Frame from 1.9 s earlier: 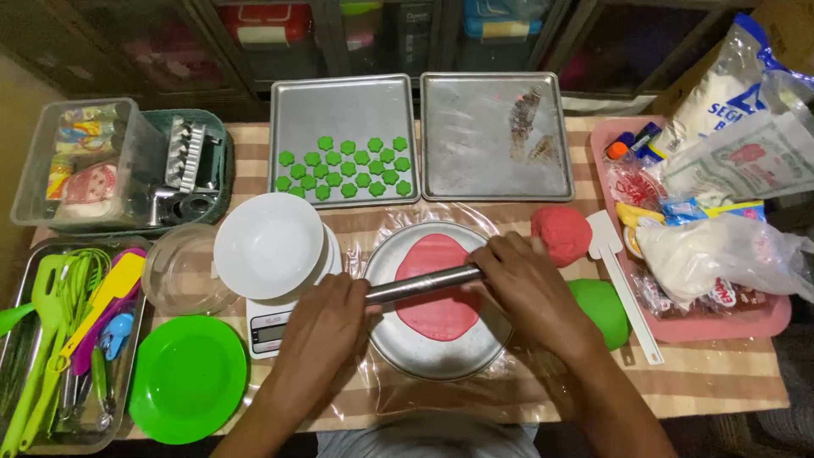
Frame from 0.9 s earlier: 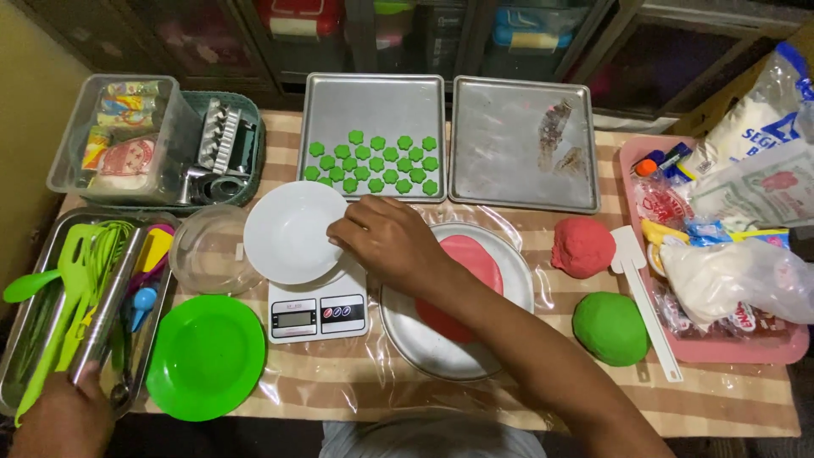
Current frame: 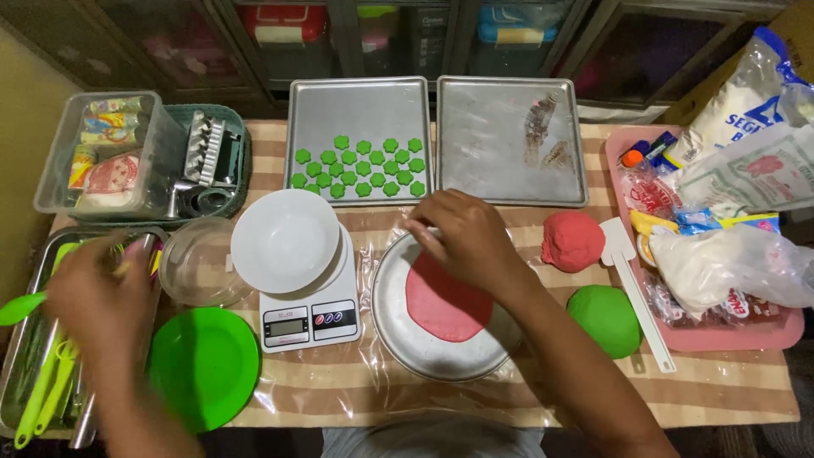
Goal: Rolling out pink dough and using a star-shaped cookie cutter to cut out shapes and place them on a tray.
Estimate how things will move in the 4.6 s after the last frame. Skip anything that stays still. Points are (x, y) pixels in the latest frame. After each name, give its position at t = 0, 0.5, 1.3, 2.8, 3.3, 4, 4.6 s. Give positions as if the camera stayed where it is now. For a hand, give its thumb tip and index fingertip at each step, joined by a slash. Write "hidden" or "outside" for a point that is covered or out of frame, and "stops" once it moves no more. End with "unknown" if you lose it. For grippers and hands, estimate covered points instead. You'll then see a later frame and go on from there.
metal multi-cookie cutter with black handle: (212, 151) (212, 151) (213, 141) (486, 273) (478, 280) stops
left hand: (137, 248)/(127, 233) (263, 159)/(256, 156) (214, 169)/(195, 169) (435, 357)/(426, 252) stops
right hand: (405, 226)/(416, 223) (489, 213)/(491, 215) (490, 234)/(488, 235) (494, 260)/(482, 241) (479, 269)/(468, 245) (478, 271)/(468, 249) (490, 263)/(487, 244)

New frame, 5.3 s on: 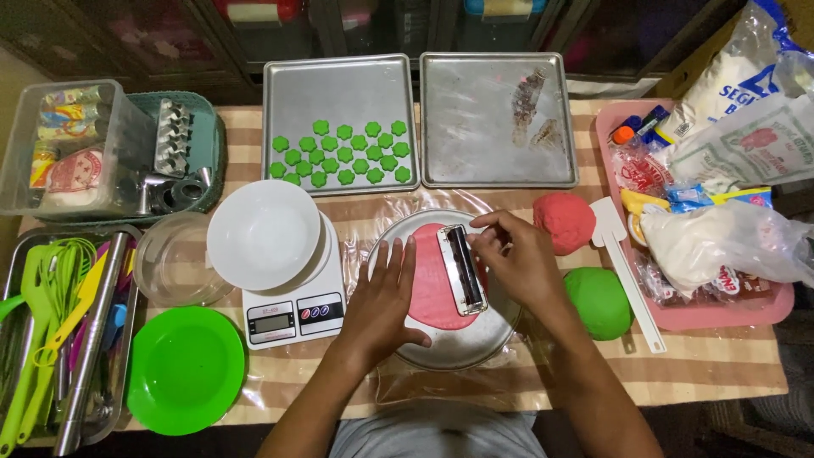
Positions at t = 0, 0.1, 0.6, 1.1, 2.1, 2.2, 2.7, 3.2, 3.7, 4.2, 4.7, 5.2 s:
right hand: (474, 242)/(474, 225) (464, 248)/(466, 228) (486, 213)/(473, 196) (418, 232)/(431, 203) (421, 229)/(434, 206) (417, 231)/(431, 211) (419, 229)/(434, 210) (421, 232)/(438, 208) (416, 232)/(438, 206) (417, 233)/(445, 201) stops

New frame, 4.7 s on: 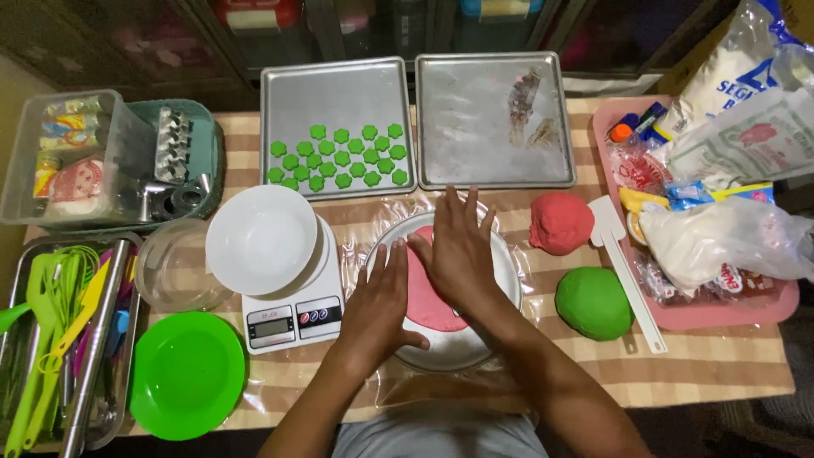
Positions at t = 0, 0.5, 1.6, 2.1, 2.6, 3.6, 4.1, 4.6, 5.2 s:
white plastic spatula: (627, 274) (627, 274) (627, 274) (627, 274) (626, 269) (467, 269) (454, 268) (445, 282) (440, 280)
right hand: (409, 234)/(441, 202) (414, 233)/(443, 202) (409, 237)/(442, 203) (528, 207)/(540, 183) (612, 254)/(634, 260) (479, 303)/(469, 255) (475, 312)/(465, 270) (478, 347)/(456, 278) (477, 312)/(445, 271)

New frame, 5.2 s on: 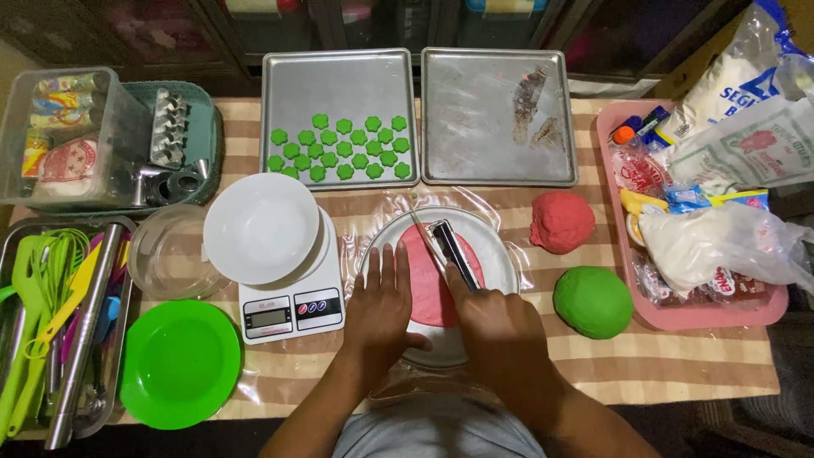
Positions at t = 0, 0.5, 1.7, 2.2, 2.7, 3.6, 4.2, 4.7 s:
white plastic spatula: (445, 275) (443, 281) (446, 280) (442, 272) (449, 284) (454, 293) (458, 302) (462, 309)
right hand: (480, 308)/(450, 266) (470, 314)/(447, 280) (427, 356)/(453, 278) (471, 323)/(448, 267) (449, 366)/(457, 287) (462, 371)/(460, 293) (496, 360)/(463, 303) (502, 378)/(467, 317)

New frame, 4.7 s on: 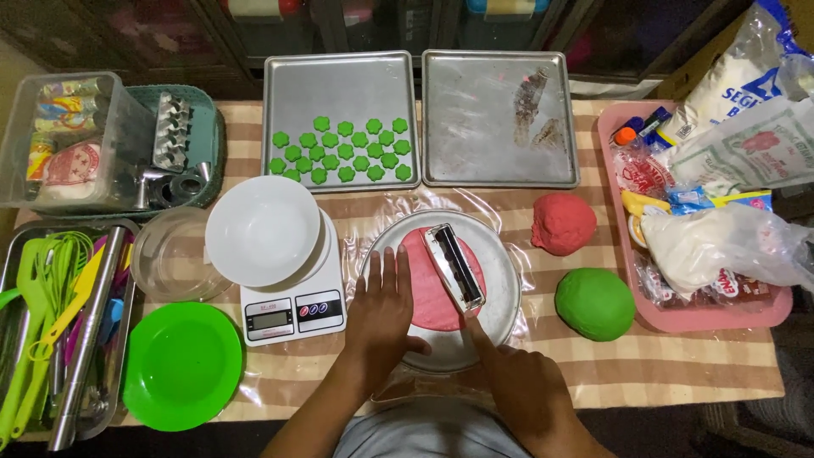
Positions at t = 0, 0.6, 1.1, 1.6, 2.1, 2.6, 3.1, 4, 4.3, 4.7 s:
white plastic spatula: (463, 310) (462, 309) (462, 309) (464, 319) (467, 327) (466, 324) (465, 325) (468, 336) (473, 347) (474, 346)
right hand: (503, 380)/(468, 318) (469, 381)/(468, 315) (509, 384)/(468, 315) (488, 382)/(465, 321) (499, 392)/(467, 327) (490, 393)/(469, 332) (486, 390)/(467, 332) (494, 396)/(471, 347) (499, 409)/(478, 354) (511, 411)/(478, 353)

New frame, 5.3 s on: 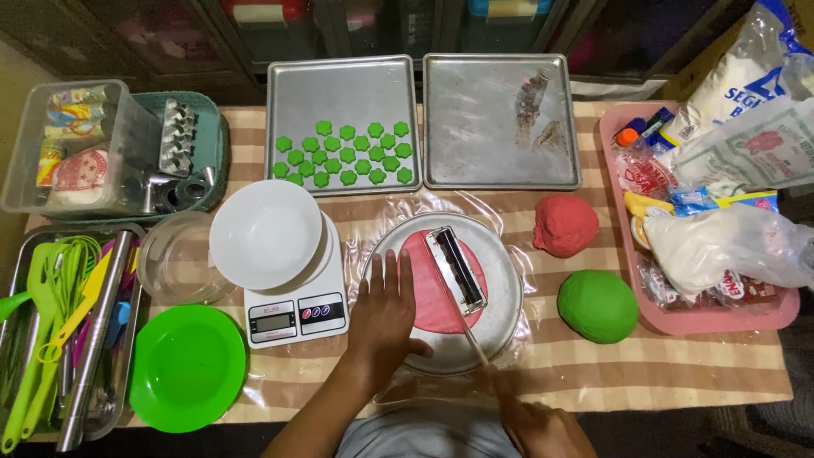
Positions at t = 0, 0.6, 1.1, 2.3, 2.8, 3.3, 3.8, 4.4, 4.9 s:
white plastic spatula: (481, 355) (480, 356) (486, 370) (492, 383) (491, 382) (465, 328) (463, 323) (445, 287) (455, 304)
right hand: (509, 434)/(490, 370) (503, 425)/(488, 369) (514, 430)/(497, 394) (528, 443)/(507, 407) (528, 453)/(511, 411) (482, 386)/(470, 336) (480, 390)/(466, 334) (472, 354)/(448, 295) (484, 371)/(459, 310)

